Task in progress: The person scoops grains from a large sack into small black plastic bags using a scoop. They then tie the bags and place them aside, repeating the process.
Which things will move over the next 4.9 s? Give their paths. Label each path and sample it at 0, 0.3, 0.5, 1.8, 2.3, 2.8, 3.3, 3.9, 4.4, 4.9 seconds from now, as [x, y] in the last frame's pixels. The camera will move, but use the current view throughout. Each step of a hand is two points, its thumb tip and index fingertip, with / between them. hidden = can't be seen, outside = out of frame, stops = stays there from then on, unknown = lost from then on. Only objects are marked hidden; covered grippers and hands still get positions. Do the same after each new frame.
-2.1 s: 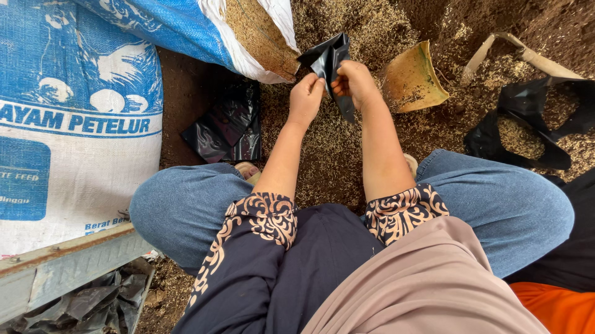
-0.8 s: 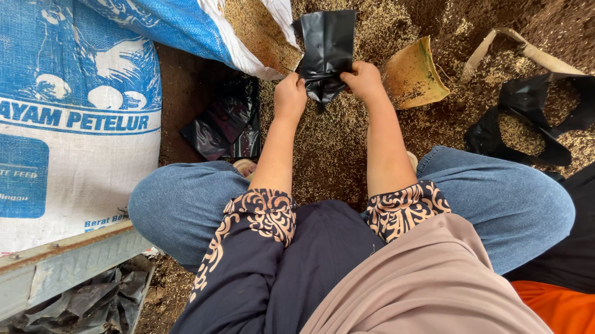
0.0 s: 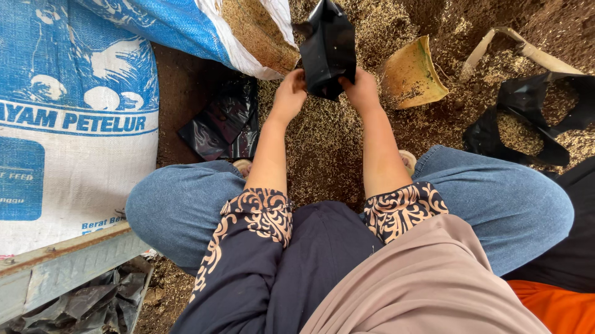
black plastic bag: [327, 51] [312, 68] [308, 65] [316, 79] [316, 84] [325, 90] [315, 89] [318, 102] [317, 101] [309, 102]
left hand: [305, 89]/[304, 66] [299, 54]/[294, 52] [298, 61]/[291, 54] [300, 79]/[294, 80] [297, 84]/[291, 81] [299, 103]/[290, 73] [298, 92]/[291, 77] [286, 100]/[289, 92] [282, 98]/[284, 88] [276, 100]/[273, 96]
right hand: [340, 81]/[341, 74] [338, 85]/[337, 75] [333, 92]/[331, 76] [331, 75]/[360, 59] [330, 84]/[337, 78] [361, 87]/[360, 72] [334, 85]/[323, 88] [320, 123]/[325, 115] [322, 124]/[323, 113] [305, 125]/[309, 115]

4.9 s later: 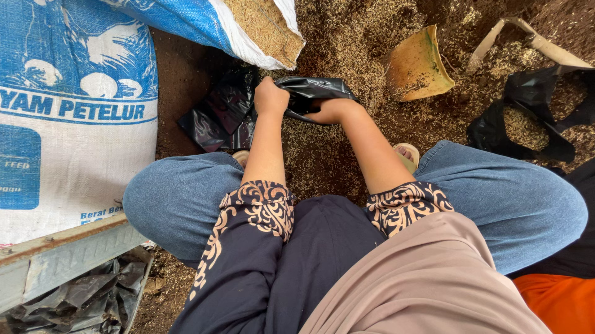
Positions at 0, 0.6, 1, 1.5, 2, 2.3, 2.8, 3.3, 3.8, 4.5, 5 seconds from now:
black plastic bag: [311, 95] [310, 97] [311, 99] [321, 72] [338, 61] [339, 65] [340, 65] [338, 66] [344, 62] [344, 61] [334, 28]
left hand: [278, 92]/[274, 87] [290, 95]/[278, 88] [277, 95]/[273, 85] [292, 74]/[285, 65] [320, 74]/[313, 73] [319, 73]/[309, 76] [320, 70]/[312, 70] [319, 72]/[309, 70] [321, 66]/[315, 69] [324, 67]/[312, 65] [335, 77]/[323, 75]
right hand: [307, 118]/[311, 108] [320, 115]/[312, 105] [330, 121]/[325, 116] [322, 83]/[321, 77] [347, 58]/[371, 54] [351, 68]/[358, 65] [356, 70]/[361, 61] [355, 71]/[361, 65] [359, 69]/[367, 60] [368, 73]/[376, 61] [353, 43]/[376, 36]

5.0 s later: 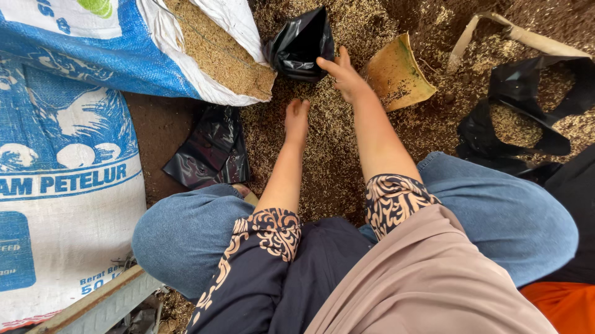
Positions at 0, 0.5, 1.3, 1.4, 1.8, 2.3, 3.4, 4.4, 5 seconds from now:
black plastic bag: [301, 46] [329, 12] [329, 12] [329, 12] [328, 9] [317, 49] [313, 101] stops
curved yellow scoop: [399, 74] [399, 72] [401, 75] [400, 76] [394, 74] [387, 93] [338, 70] [387, 115] [383, 119]
left hand: [307, 99]/[297, 97] [300, 100]/[281, 103] [374, 71]/[360, 58] [362, 43]/[352, 23] [334, 8]/[330, 6] [304, 68]/[294, 41] [310, 116]/[301, 79] [317, 139]/[300, 132] [364, 121]/[359, 100]
right hand: [319, 63]/[345, 49] [422, 77]/[427, 61] [399, 80]/[410, 75] [398, 78]/[410, 76] [396, 78]/[405, 64] [407, 89]/[406, 89] [348, 66]/[369, 35] [400, 114]/[415, 91] [389, 119]/[402, 112]

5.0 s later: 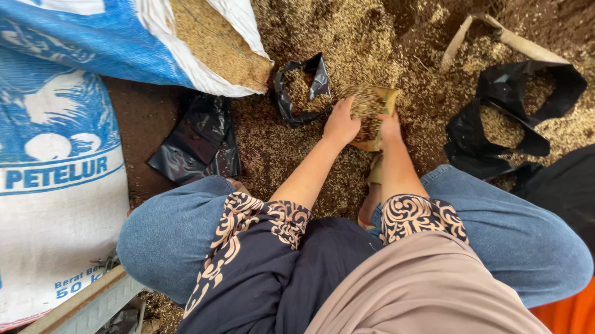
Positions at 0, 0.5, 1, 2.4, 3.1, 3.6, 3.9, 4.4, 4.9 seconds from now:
black plastic bag: [301, 90] [295, 97] [299, 88] [299, 63] [319, 79] [328, 86] stops
curved yellow scoop: [374, 116] [338, 90] [331, 68] [385, 58] stops
left hand: [355, 118]/[350, 96] [283, 75]/[279, 67] [303, 79]/[301, 74] [257, 73]/[259, 71] [287, 80]/[285, 81] [336, 107]/[332, 109] [292, 111]/[289, 93] [298, 119]/[293, 97] [291, 105]/[288, 93]
right hand: [380, 116]/[393, 109] [354, 81]/[360, 79] [317, 78]/[358, 59] [337, 48]/[338, 48] [348, 59]/[347, 55] [325, 105]/[321, 103] [324, 97]/[322, 96] [320, 92]/[320, 92] [313, 95]/[315, 97]

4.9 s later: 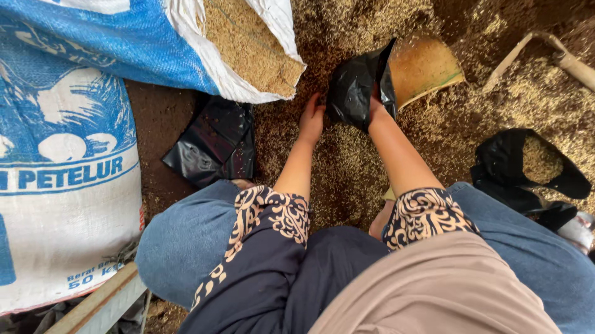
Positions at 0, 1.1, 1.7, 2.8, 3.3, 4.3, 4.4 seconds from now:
black plastic bag: [360, 88] [346, 87] [355, 87] [350, 114] [345, 122] [366, 108] [361, 109]
left hand: [320, 109]/[317, 96] [339, 118]/[325, 116] [339, 63]/[338, 65] [326, 69]/[323, 74] [331, 86]/[326, 88] [344, 107]/[354, 80] [350, 98]/[349, 89]
right hand: [343, 101]/[344, 103] [370, 64]/[374, 52] [343, 89]/[344, 76] [395, 76]/[382, 78] [349, 80]/[365, 81] [389, 85]/[413, 102] [376, 112]/[391, 137]

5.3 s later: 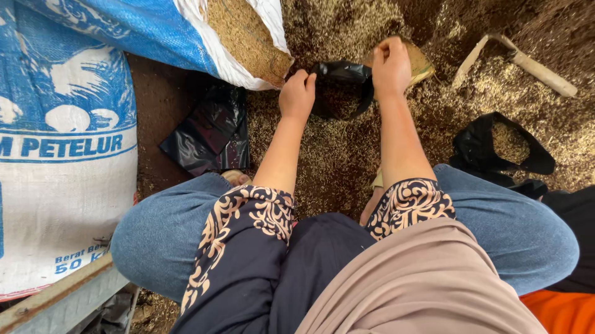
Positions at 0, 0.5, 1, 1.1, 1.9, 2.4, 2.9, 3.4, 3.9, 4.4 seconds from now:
black plastic bag: [341, 90] [348, 83] [342, 90] [341, 91] [345, 92] [351, 83] [364, 80] [340, 82] [351, 90] [343, 95]
left hand: [315, 74]/[305, 82] [343, 87]/[338, 88] [355, 90]/[352, 92] [355, 93]/[352, 96] [309, 101]/[309, 100] [332, 71]/[324, 64] [358, 43]/[353, 43] [325, 99]/[308, 78] [338, 78]/[340, 81] [352, 110]/[353, 109]
right hand: [374, 54]/[374, 54] [354, 93]/[350, 89] [350, 91]/[347, 98] [349, 91]/[347, 97] [338, 102]/[336, 87] [344, 83]/[344, 78] [382, 95]/[386, 94] [355, 60]/[378, 35] [345, 107]/[344, 108] [337, 122]/[338, 108]

